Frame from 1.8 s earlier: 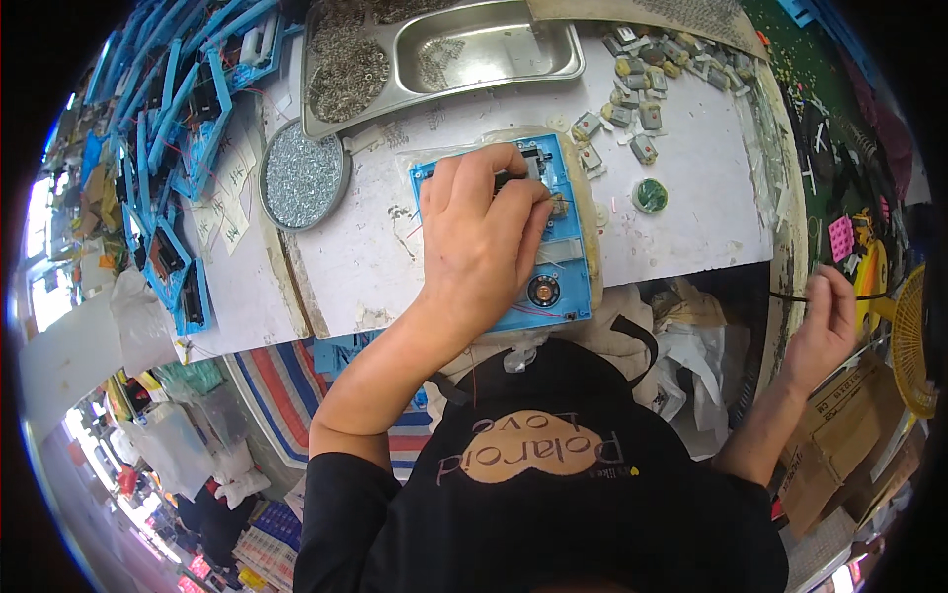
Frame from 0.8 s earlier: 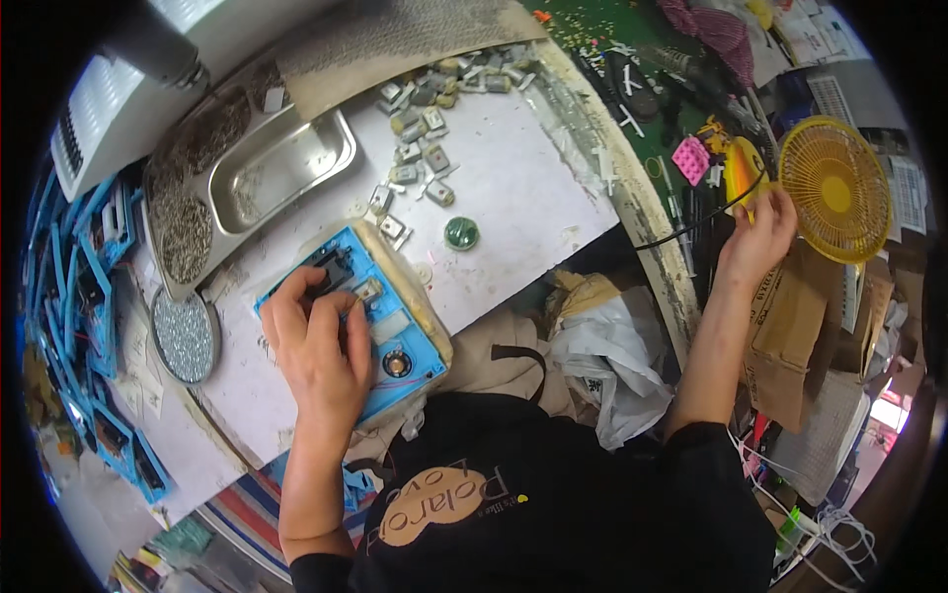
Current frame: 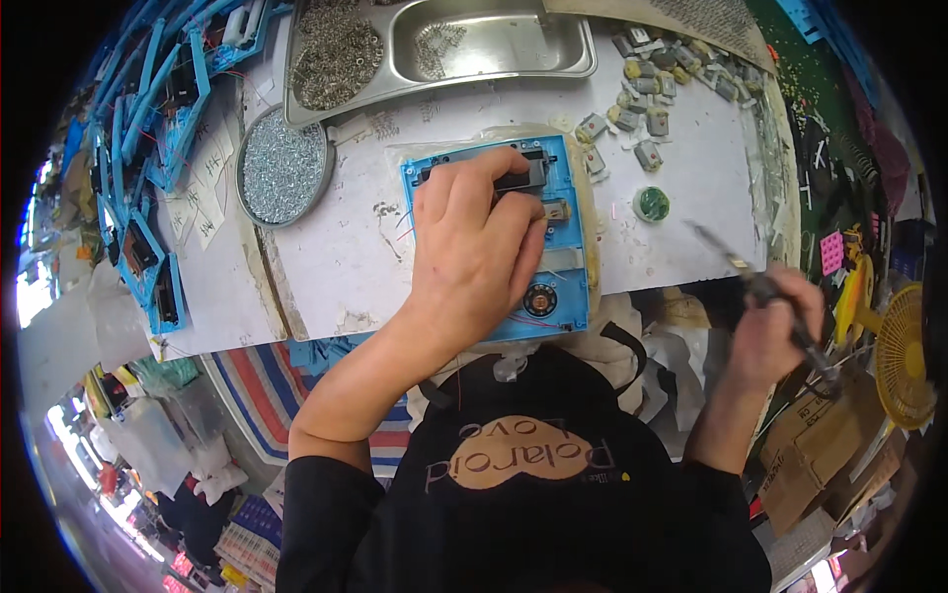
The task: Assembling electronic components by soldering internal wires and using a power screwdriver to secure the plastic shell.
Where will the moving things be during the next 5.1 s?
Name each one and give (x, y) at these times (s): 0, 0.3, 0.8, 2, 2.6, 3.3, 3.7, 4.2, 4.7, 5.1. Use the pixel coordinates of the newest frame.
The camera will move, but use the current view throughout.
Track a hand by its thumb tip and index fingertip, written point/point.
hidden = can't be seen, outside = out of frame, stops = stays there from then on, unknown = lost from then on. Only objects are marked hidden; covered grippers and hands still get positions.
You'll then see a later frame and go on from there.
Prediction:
black soldering iron: (773, 301) (681, 303) (672, 295) (678, 302) (666, 303) (680, 298) (681, 298) (672, 291) (667, 287) (665, 287)
right hand: (780, 298)/(785, 274) (647, 304)/(673, 270) (636, 299)/(656, 269) (640, 304)/(664, 276) (631, 304)/(653, 276) (644, 302)/(670, 270) (646, 301)/(672, 270) (634, 290)/(658, 261) (629, 288)/(652, 254) (625, 287)/(647, 257)

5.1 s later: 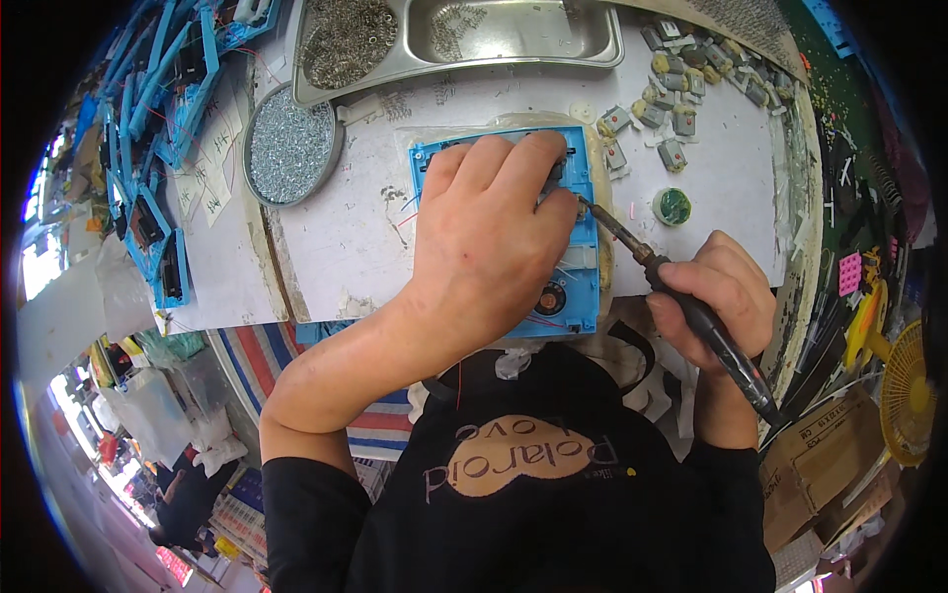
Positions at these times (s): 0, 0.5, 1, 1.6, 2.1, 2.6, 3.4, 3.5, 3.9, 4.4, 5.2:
black soldering iron: (681, 296) (689, 297) (684, 297) (694, 294) (696, 293) (731, 257) (569, 144) (572, 153) (546, 171) (541, 171) (550, 170)
thin red and blue wire pair: hidden hidden hidden hidden hidden (453, 191) (514, 194) stops
left hand: (549, 226)/(551, 206) (547, 228)/(551, 206) (549, 226)/(553, 203) (544, 216)/(555, 199) (545, 215)/(560, 197) (436, 209)/(429, 201) (508, 200)/(501, 188) (509, 200)/(502, 189) (504, 205)/(494, 197) (502, 206)/(492, 193) (491, 204)/(484, 199)
right hand: (640, 293)/(666, 265) (650, 292)/(674, 269) (649, 292)/(665, 278) (661, 290)/(689, 263) (662, 289)/(693, 261) (708, 259)/(757, 264) (531, 179)/(521, 100) (536, 188)/(523, 107) (525, 197)/(508, 139) (521, 197)/(507, 135) (536, 205)/(523, 150)

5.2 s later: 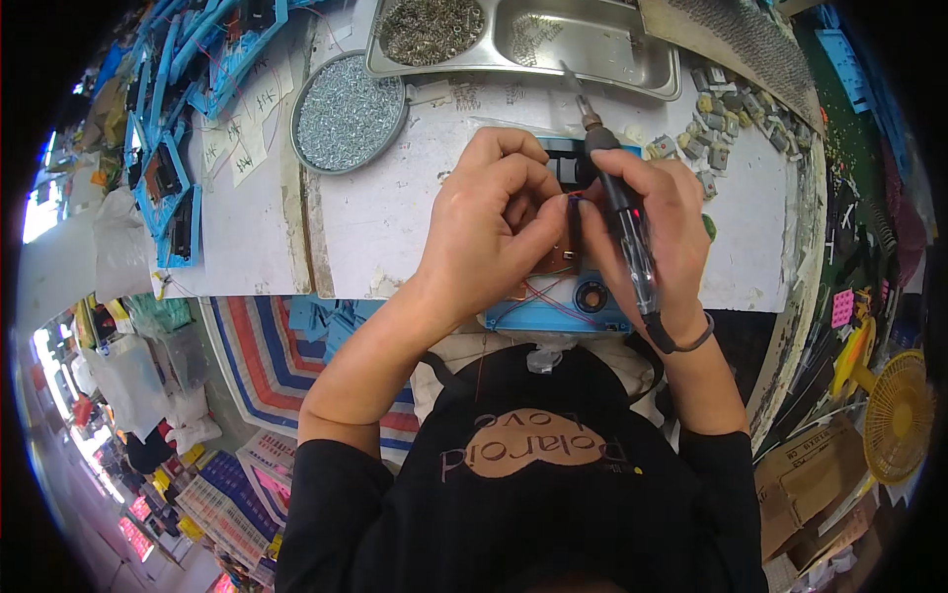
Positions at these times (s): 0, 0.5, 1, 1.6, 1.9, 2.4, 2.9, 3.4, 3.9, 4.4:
black soldering iron: (615, 181) (712, 255) (662, 288) (668, 288) (667, 287) (665, 282) (662, 276) (665, 274) (693, 296) (763, 276)
thin red and blue wire pair: (572, 196) (566, 192) (565, 191) (563, 190) (564, 190) (561, 192) (559, 193) (559, 192) (560, 194) (541, 189)
left hand: (553, 203)/(547, 197) (557, 208)/(545, 201) (547, 198)/(543, 195) (554, 204)/(543, 198) (553, 204)/(543, 195) (557, 199)/(546, 196) (554, 198)/(549, 193) (554, 196)/(548, 191) (558, 198)/(547, 195) (589, 271)/(617, 250)
right hand: (592, 210)/(600, 158) (675, 281)/(711, 244) (645, 298)/(665, 279) (652, 295)/(665, 285) (655, 296)/(667, 284) (653, 288)/(663, 272) (651, 281)/(657, 267) (654, 282)/(666, 265) (681, 306)/(697, 289) (744, 316)/(780, 277)

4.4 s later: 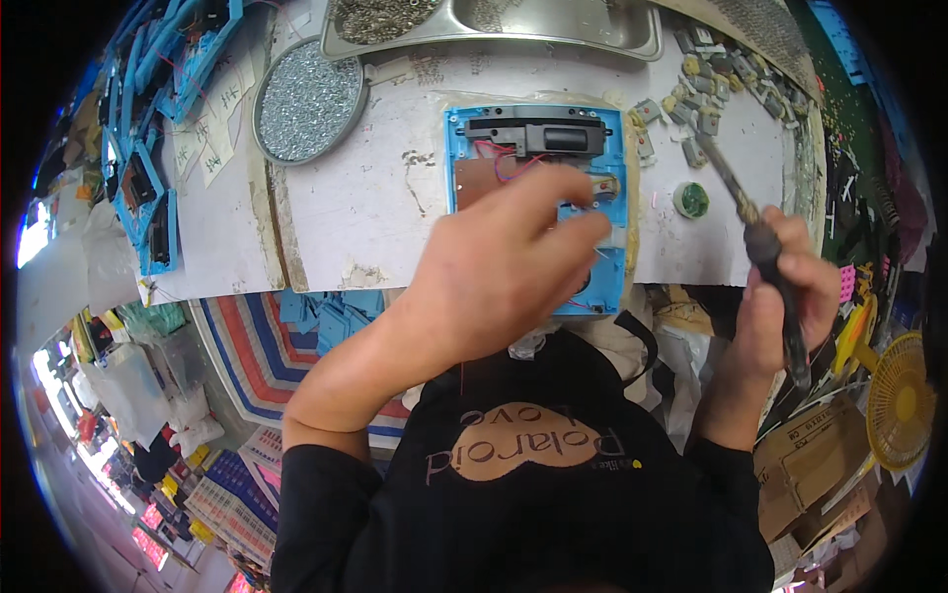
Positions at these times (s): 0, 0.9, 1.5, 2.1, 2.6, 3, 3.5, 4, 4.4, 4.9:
black soldering iron: (764, 252) (634, 184) (641, 188) (724, 320) (691, 316) (684, 322) (710, 320) (700, 319) (698, 320) (787, 315)
left hand: (570, 249)/(599, 225) (570, 235)/(560, 223) (566, 237)/(566, 222) (553, 253)/(569, 245) (552, 254)/(569, 239) (553, 254)/(568, 242) (556, 261)/(569, 247) (549, 271)/(569, 259) stops
right hand: (744, 296)/(784, 254) (600, 224)/(610, 169) (598, 232)/(617, 183) (723, 344)/(729, 307) (687, 334)/(685, 301) (678, 335)/(679, 309) (708, 339)/(713, 306) (695, 336)/(697, 305) (691, 332)/(688, 302) (802, 338)/(800, 295)

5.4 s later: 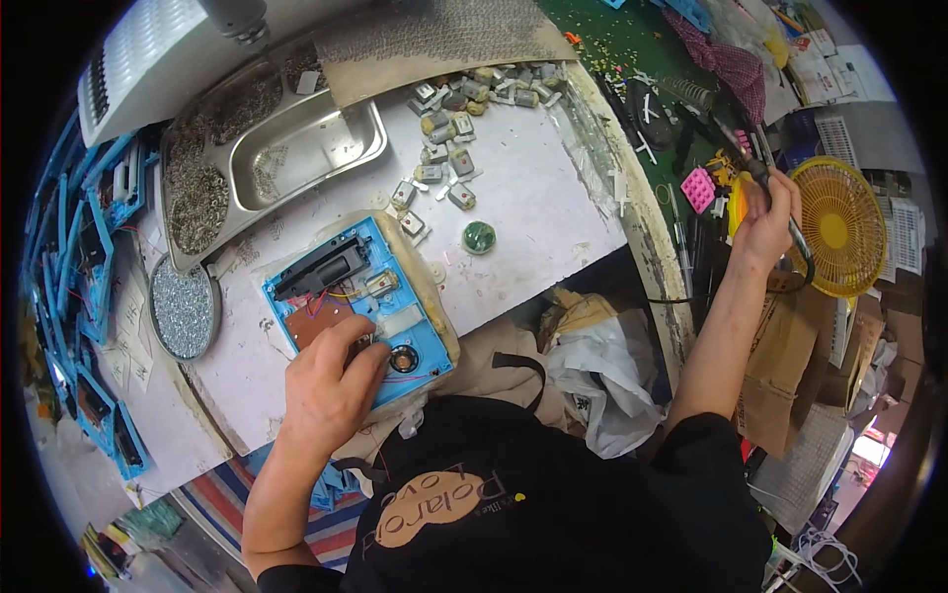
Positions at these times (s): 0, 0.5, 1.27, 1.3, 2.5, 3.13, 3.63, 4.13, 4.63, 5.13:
blue plastic back cover: outside outside outside outside outside outside outside (519, 16) (278, 267) (362, 320)
left hand: (375, 364)/(380, 349) (372, 377)/(381, 350) (377, 322)/(378, 290) (377, 322)/(379, 290) (370, 317)/(352, 293) (356, 298)/(340, 274) (360, 289)/(344, 246) (316, 273)/(262, 206) (239, 307)/(240, 267) (331, 351)/(277, 307)
right hand: (772, 179)/(769, 172) (707, 164)/(692, 144) (404, 277)/(423, 266) (404, 276)/(423, 265) (405, 274)/(424, 267) (434, 188)/(437, 173) outside unknown

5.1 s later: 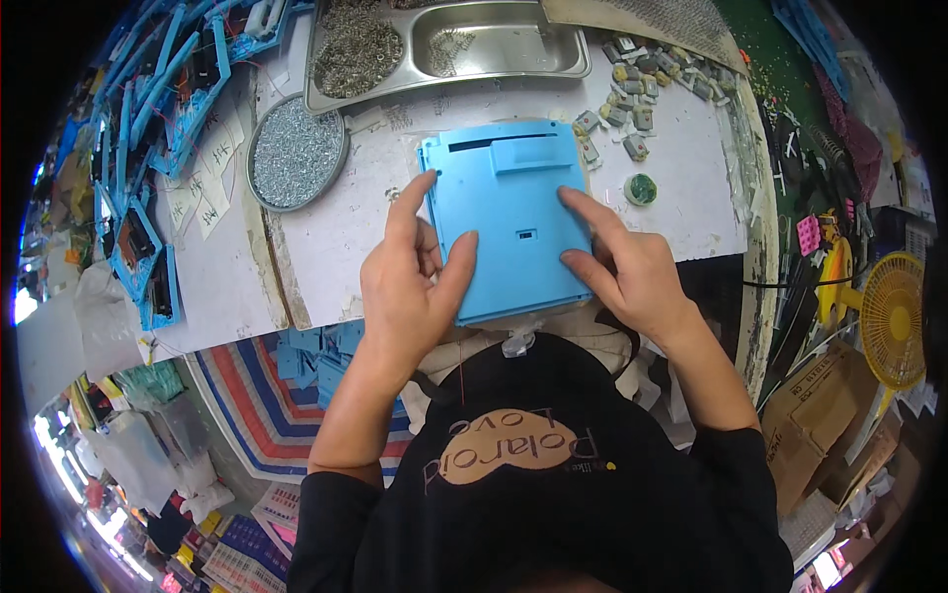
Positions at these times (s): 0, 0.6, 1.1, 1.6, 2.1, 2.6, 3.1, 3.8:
left hand: (467, 242)/(425, 178) (458, 272)/(429, 220) (291, 168)/(282, 162) (293, 163)/(285, 169) (305, 153)/(303, 157) (443, 177)/(424, 183) (449, 189)/(417, 186) (292, 157)/(289, 160)
right hand: (568, 260)/(571, 188) (569, 275)/(547, 198) (578, 253)/(550, 194) (309, 138)/(306, 129) (546, 125)/(565, 121) (560, 140)/(572, 131) (335, 129)/(336, 119) (302, 130)/(304, 128)

